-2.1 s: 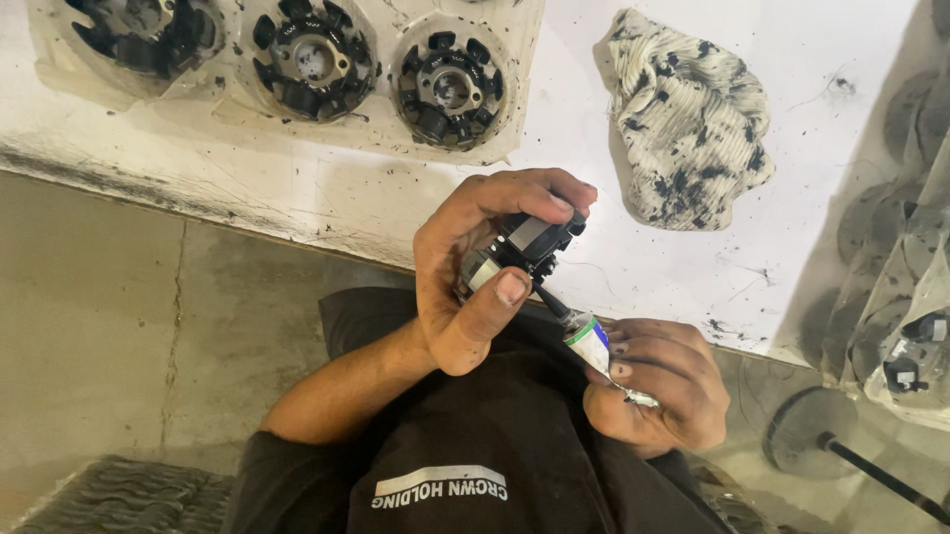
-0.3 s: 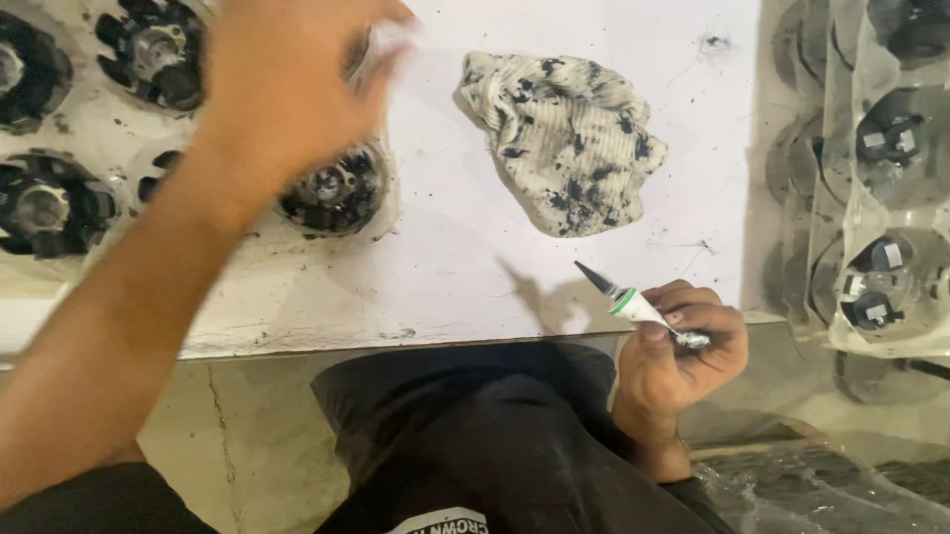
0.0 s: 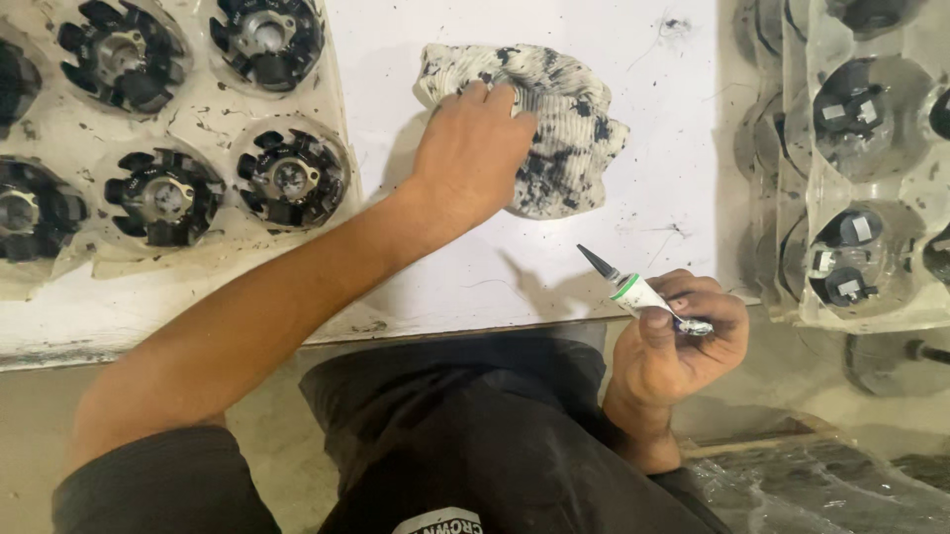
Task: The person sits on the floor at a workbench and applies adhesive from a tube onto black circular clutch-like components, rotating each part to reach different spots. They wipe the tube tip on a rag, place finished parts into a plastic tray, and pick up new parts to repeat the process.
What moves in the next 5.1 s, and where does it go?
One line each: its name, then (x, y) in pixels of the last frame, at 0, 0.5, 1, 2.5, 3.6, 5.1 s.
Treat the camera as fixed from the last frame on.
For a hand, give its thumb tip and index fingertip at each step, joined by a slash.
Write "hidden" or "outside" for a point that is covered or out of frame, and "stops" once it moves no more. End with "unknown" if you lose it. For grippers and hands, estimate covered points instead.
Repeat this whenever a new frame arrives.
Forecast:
adhesive tube with black nozzle: (641, 298) (555, 232) (513, 253) (510, 290) (516, 298) (525, 323)
stained white rag: (542, 126) (536, 150) (506, 169) (492, 212) (485, 222) (480, 237)
left hand: (505, 154)/(515, 134) (481, 198)/(476, 154) (481, 230)/(480, 201) (459, 254)/(456, 214) (468, 268)/(459, 233) (462, 298)/(455, 284)
right hand: (657, 312)/(683, 307) (575, 241)/(599, 238) (533, 244)/(549, 243) (526, 297)/(524, 285) (513, 309)/(500, 298) (545, 317)/(552, 301)

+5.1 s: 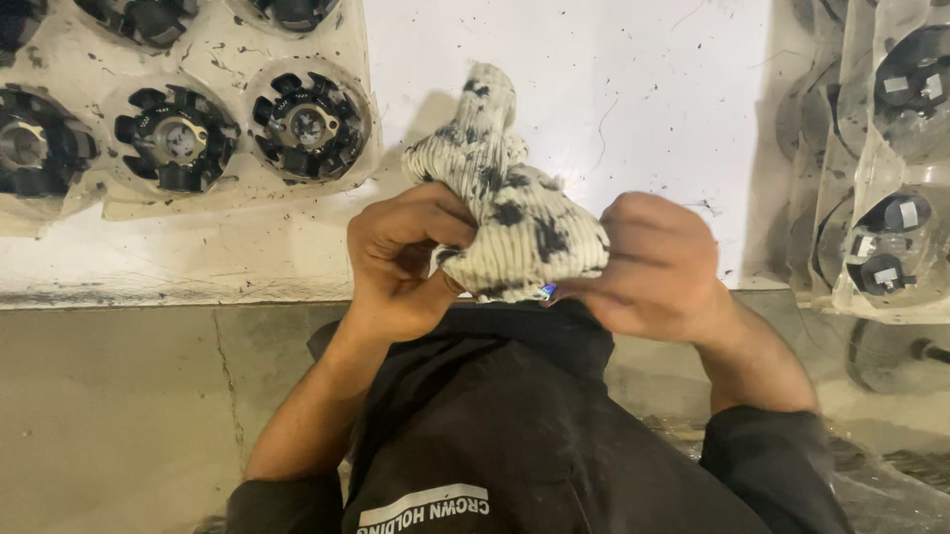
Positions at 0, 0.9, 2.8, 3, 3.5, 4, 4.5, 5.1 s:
adhesive tube with black nozzle: (543, 294) (559, 237) (638, 202) (581, 213) (546, 287) (540, 300) (546, 296) (548, 289)
stained white rag: (505, 200) (508, 163) (571, 139) stops
black circular clutch-like part: hidden hidden outside (230, 104) (381, 236) (406, 247) (411, 236) (404, 225)
left hand: (480, 263)/(474, 248) (509, 229)/(491, 201) outside (184, 151)/(200, 41) (362, 278)/(399, 206) (408, 284)/(433, 213) (407, 268)/(433, 203) (377, 255)/(410, 194)
right hand: (564, 288)/(573, 272) (536, 243)/(569, 217) (648, 226)/(649, 177) (585, 241)/(591, 181) (534, 293)/(562, 271) (530, 295)/(554, 298) (539, 292)/(560, 297) (548, 290)/(564, 293)

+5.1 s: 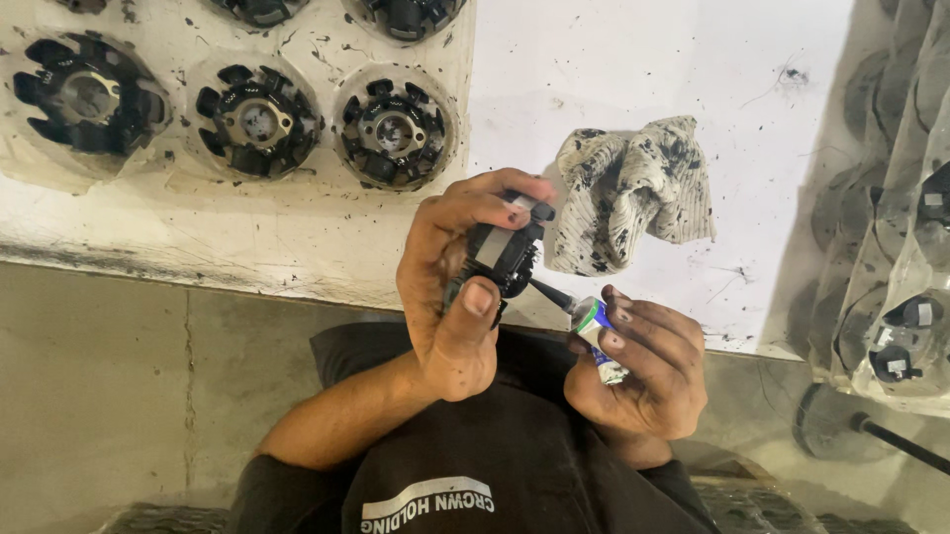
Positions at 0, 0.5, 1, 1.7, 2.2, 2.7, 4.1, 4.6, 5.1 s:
adhesive tube with black nozzle: (594, 331) (612, 337) (608, 334) (647, 294) (626, 263) (630, 253) (628, 271) (586, 344) (574, 360)
black circular clutch-like part: (500, 255) (504, 259) (508, 253) (367, 102) hidden hidden hidden hidden hidden
black circular clutch-like part: outside outside outside outside outside outside (505, 287) (507, 318) (516, 308)
left hand: (477, 283)/(504, 224) (426, 234)/(495, 190) (437, 220)/(507, 194) (270, 40)/(363, 51) unknown
right hand: (591, 331)/(613, 338) (576, 337)/(627, 342) (581, 334)/(624, 338) (634, 306)/(666, 287) (631, 278)/(645, 245) (634, 275)/(641, 241) (611, 288)/(652, 250) (562, 345)/(601, 359) (551, 359)/(585, 375)

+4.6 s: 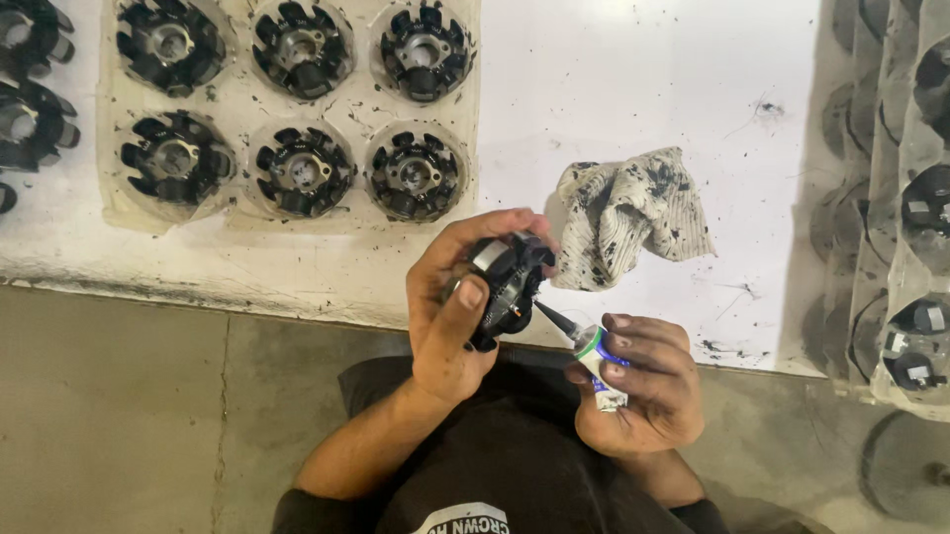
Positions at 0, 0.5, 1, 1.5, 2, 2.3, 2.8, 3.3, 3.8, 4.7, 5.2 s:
adhesive tube with black nozzle: (597, 357) (587, 375) (592, 372) (593, 370) (628, 354) (648, 351) (630, 350) (614, 359) (588, 358) (598, 340) (619, 325)
black circular clutch-like part: (502, 289) (517, 295) (514, 288) (508, 289) (505, 281) (503, 283) (497, 287) (505, 287) (511, 290) (494, 273) (398, 101)
left hand: (475, 281)/(519, 223) (500, 314)/(533, 274) (495, 297)/(532, 264) (486, 290)/(520, 262) (450, 260)/(499, 223) (455, 258)/(501, 224) (447, 256)/(495, 227) (453, 254)/(506, 233) (455, 254)/(512, 238) (429, 235)/(496, 219) unknown
right hand: (574, 360)/(611, 370) (566, 377)/(598, 388) (569, 377)/(600, 385) (573, 372)/(605, 386) (603, 358)/(649, 365) (627, 368)/(683, 355) (602, 353)/(651, 337) (580, 359)/(632, 363) (568, 360)/(600, 368) (578, 340)/(615, 343) (601, 329)/(636, 317)

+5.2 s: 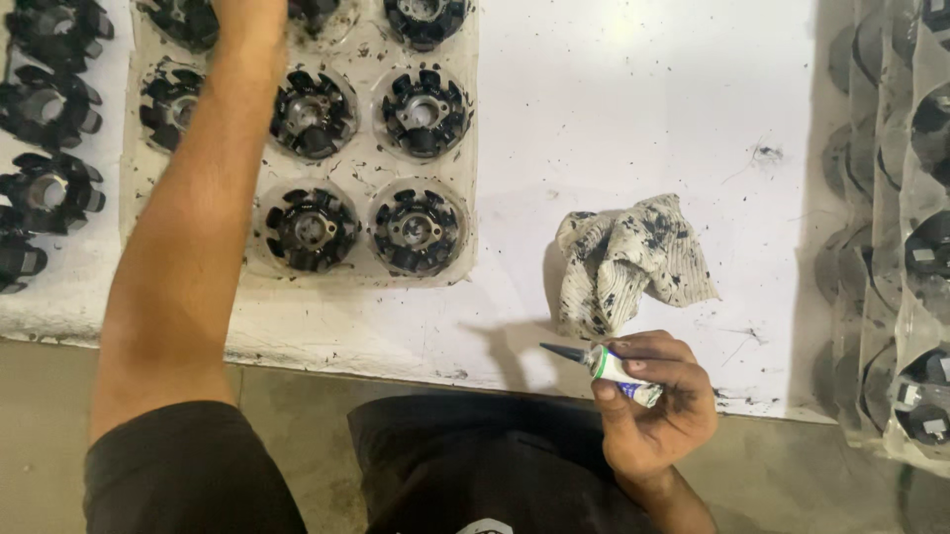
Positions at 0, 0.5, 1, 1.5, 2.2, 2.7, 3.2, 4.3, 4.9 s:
adhesive tube with black nozzle: (620, 374) (635, 357) (628, 349) (635, 386) (635, 361) (635, 382) (631, 426) (622, 431) (621, 427)
black circular clutch-like part: (395, 160) (310, 9) stops
black circular clutch-like part: hidden hidden (407, 132) (499, 313) (509, 326) (517, 333) (525, 349) (538, 345) (530, 343)
right hand: (603, 377)/(638, 366) (627, 367)/(663, 356) (605, 363)/(651, 351) (618, 391)/(652, 386) (623, 375)/(652, 345) (620, 389)/(646, 372) (606, 430)/(642, 411) (599, 431)/(630, 437) (597, 425)/(630, 433)

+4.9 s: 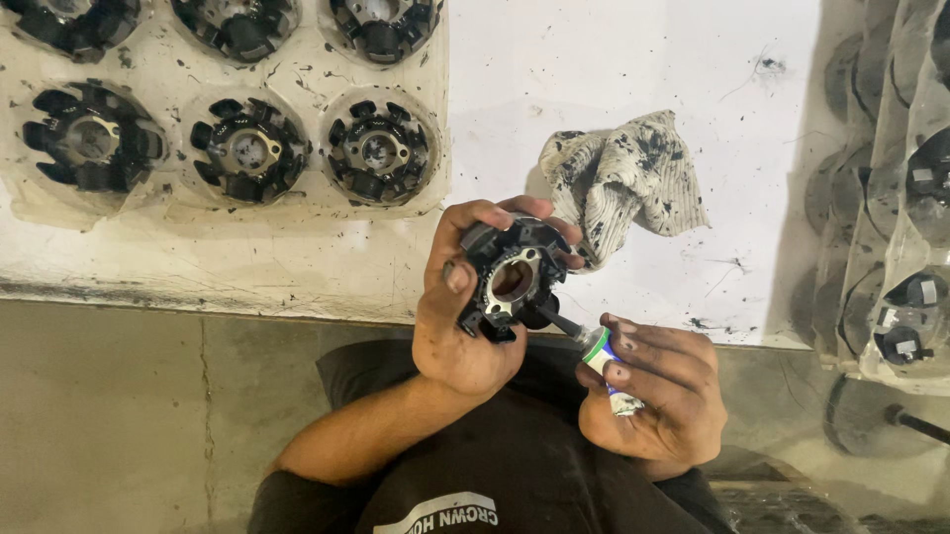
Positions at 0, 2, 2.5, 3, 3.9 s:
adhesive tube with black nozzle: (606, 362) (631, 333) (573, 309) (569, 328) (611, 311)
black circular clutch-like part: (514, 277) (439, 204) hidden hidden hidden
black circular clutch-like part: outside outside outside outside (470, 220)
left hand: (464, 272)/(505, 229) (362, 173)/(435, 146) unknown
right hand: (580, 361)/(615, 367) (602, 330)/(642, 328) (556, 311)/(585, 312) (550, 329)/(575, 330) (595, 317)/(633, 316)

